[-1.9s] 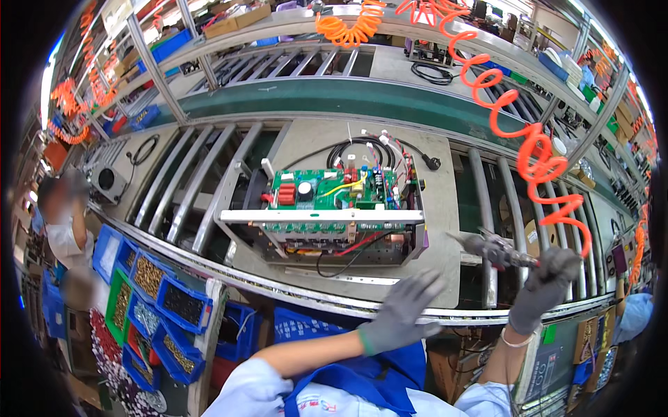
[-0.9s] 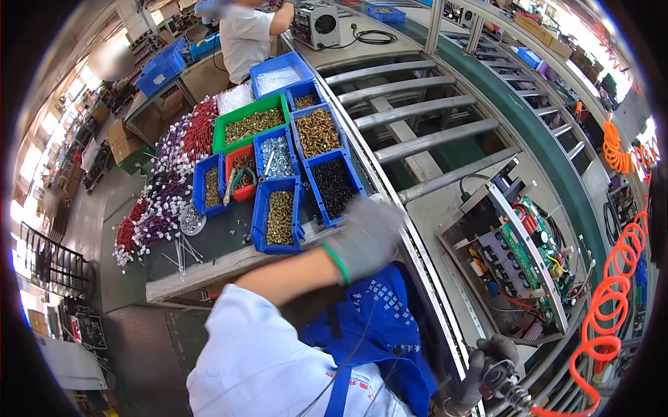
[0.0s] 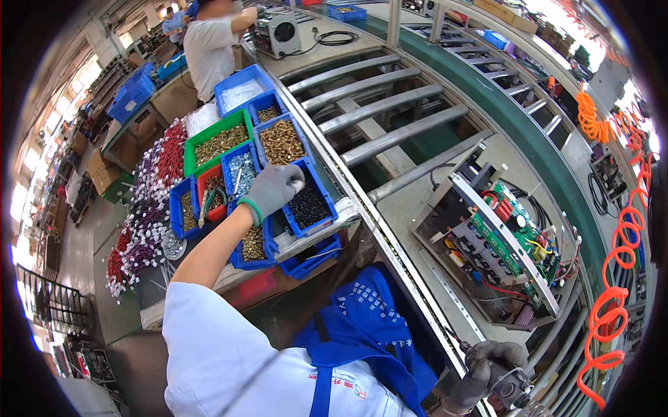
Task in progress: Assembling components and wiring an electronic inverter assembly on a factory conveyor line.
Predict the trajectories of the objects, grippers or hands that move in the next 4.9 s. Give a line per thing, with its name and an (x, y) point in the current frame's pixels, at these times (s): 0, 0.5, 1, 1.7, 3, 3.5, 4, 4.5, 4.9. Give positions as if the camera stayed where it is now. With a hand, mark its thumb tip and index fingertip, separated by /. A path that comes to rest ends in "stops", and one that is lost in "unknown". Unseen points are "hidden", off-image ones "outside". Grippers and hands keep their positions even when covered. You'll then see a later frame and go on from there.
pneumatic screwdriver: (508, 386) (528, 392) (545, 367) (520, 371) (546, 353) (589, 215) (549, 91) (529, 80) (620, 254)
small black screw: hidden hidden (446, 259) (432, 289) (460, 256) (459, 175) (462, 171) (461, 174) hidden
left hand: (299, 184)/(299, 180) (314, 188)/(324, 187) (434, 244)/(444, 257) (420, 275)/(427, 279) (455, 244)/(457, 263) (470, 215)/(452, 156) (471, 215)/(463, 161) (472, 214)/(465, 163) (399, 255)/(410, 251)
right hand: (484, 356)/(501, 349) (500, 372)/(537, 347) (525, 361)/(578, 332) (495, 362)/(544, 331) (548, 348)/(595, 315) (570, 187)/(593, 154) (520, 92)/(516, 70) (501, 71)/(497, 60) (571, 219)/(584, 189)

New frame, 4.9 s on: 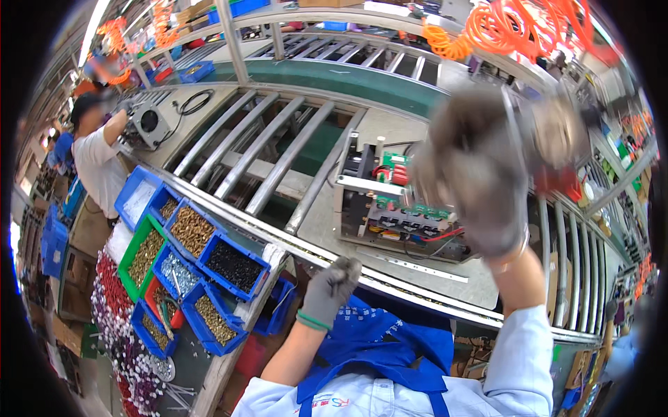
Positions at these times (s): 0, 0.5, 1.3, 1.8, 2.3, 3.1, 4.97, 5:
pneumatic screwdriver: (511, 151) (559, 340) (566, 322) (551, 326) (530, 315) (541, 319) (552, 342) (552, 342)
small black screw: hidden (450, 271) (466, 276) (460, 295) (471, 286) (488, 284) (507, 303) (507, 304)
left hand: (338, 264)/(345, 256) (438, 265)/(443, 270) (466, 264)/(464, 277) (458, 284)/(457, 296) (369, 288)/(374, 280) (334, 232)/(311, 177) (477, 165)/(474, 165) (478, 167)/(475, 167)
right hand: (437, 159)/(437, 124) (540, 338)/(574, 317) (558, 327)/(576, 306) (548, 319)/(560, 297) (542, 310)/(544, 296) (524, 302)/(535, 292) (541, 329)/(551, 319) (541, 329)/(550, 320)

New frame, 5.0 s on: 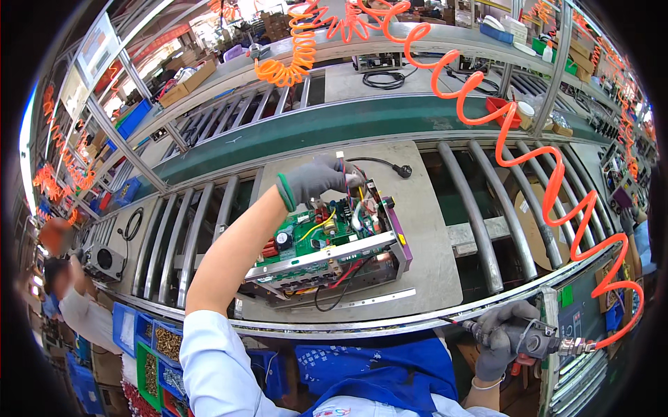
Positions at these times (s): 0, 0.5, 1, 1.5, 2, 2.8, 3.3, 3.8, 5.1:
pneumatic screwdriver: (522, 337) (522, 336) (528, 312) (513, 211) (416, 120) (437, 108) (430, 116) (426, 117) (369, 363)
small black screw: (440, 319) (436, 313) (410, 285) (363, 236) (370, 239) (401, 230) (405, 235) (405, 234) hidden
left hand: (356, 184)/(357, 183) (353, 238)/(357, 235) (379, 228)/(390, 218) (378, 229)/(389, 223) (384, 232)/(389, 222) (402, 247)/(403, 229) (400, 226)/(403, 221) (401, 226)/(405, 219) (186, 377)/(182, 375)
right hand: (496, 332)/(514, 307) (495, 332)/(514, 305) (503, 320)/(528, 271) (462, 212)/(469, 134) (369, 151)/(372, 130) (401, 117)/(395, 102) (396, 126)/(395, 111) (391, 126)/(388, 108) (399, 379)/(360, 354)

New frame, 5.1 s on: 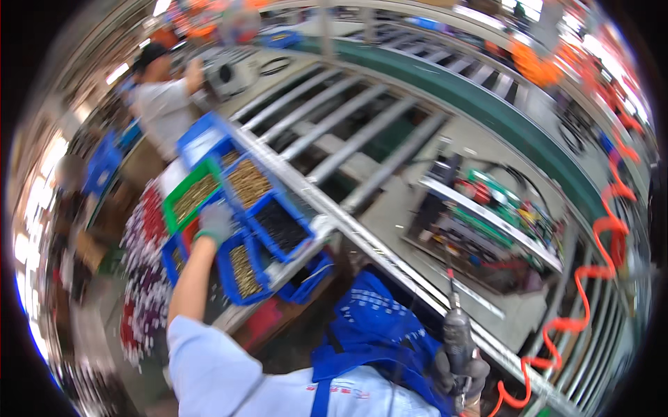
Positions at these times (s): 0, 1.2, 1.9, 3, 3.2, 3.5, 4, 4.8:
pneumatic screwdriver: (457, 339) (491, 357) (513, 358) (490, 348) (489, 349) (481, 354) (440, 328) (426, 324)
left hand: (230, 221)/(228, 216) (253, 162)/(264, 154) (518, 235)/(525, 238) (513, 234)/(521, 241) (514, 234)/(520, 240) (522, 176)/(532, 178) (464, 156)/(474, 160) (450, 188)/(460, 190)
right hand: (474, 368)/(450, 325) (468, 373)/(488, 331) (509, 382)/(495, 346) (466, 362)/(485, 334) (467, 362)/(485, 333) (454, 371)/(476, 333) (417, 343)/(440, 299) (433, 333)/(419, 298)

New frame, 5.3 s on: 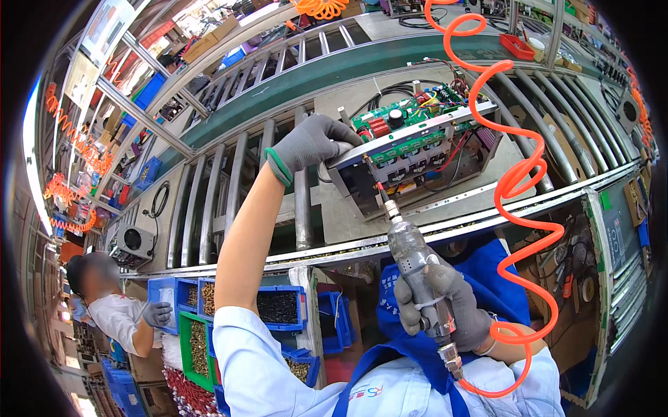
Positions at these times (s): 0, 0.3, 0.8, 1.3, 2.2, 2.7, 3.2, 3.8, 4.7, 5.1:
pneumatic screwdriver: (420, 273) (414, 278) (406, 282) (403, 282) (577, 220) (575, 201) stops
inverter chassis with green circuit board: (409, 144) (409, 144) (409, 144) (409, 144) (409, 144) (409, 144) (407, 136) (360, 128) (408, 134) (408, 133)
coiled black power cord: (395, 96) (395, 96) (395, 96) (395, 96) (395, 96) (395, 96) (395, 96) (395, 96) (450, 92) (445, 92)
left hand: (347, 150)/(360, 143) (351, 148)/(361, 142) (350, 148)/(363, 142) (350, 147)/(362, 140) (333, 146)/(349, 145) (328, 158)/(305, 141) (331, 180)/(310, 175) (353, 43)/(344, 63) (453, 91)/(444, 81) (466, 95)/(447, 83)
right hand: (433, 263)/(404, 268) (434, 261)/(402, 281) (426, 261)/(396, 275) (411, 264)/(391, 260) (576, 208)/(575, 212) (570, 215)/(562, 216) (472, 76)/(455, 83) (400, 215)/(412, 159) (471, 93)/(479, 79) (450, 77)/(456, 76)

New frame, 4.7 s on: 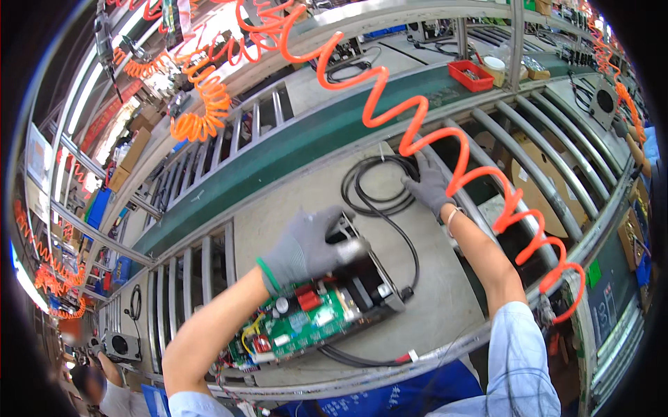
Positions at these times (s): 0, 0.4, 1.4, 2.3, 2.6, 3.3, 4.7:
inverter chassis with green circuit board: (303, 308) (302, 311) (366, 272) stops
coiled black power cord: (381, 186) (378, 181) (344, 188) stops
black sleeved cable with white connector: (367, 361) (367, 361) (367, 361) (390, 354) (389, 342) (378, 328) (367, 320)
left hand: (352, 245)/(345, 219) (368, 254)/(350, 222) (230, 369)/(215, 350) (386, 363)/(378, 354) (330, 348)/(320, 330) (317, 331)/(312, 302) (297, 281)/(295, 268)
right hand: (408, 179)/(419, 154) (382, 157)/(392, 151) (422, 316)/(423, 299) (380, 392)/(370, 380) (391, 368)/(381, 355) (370, 353)/(366, 344) (319, 326)/(346, 301)

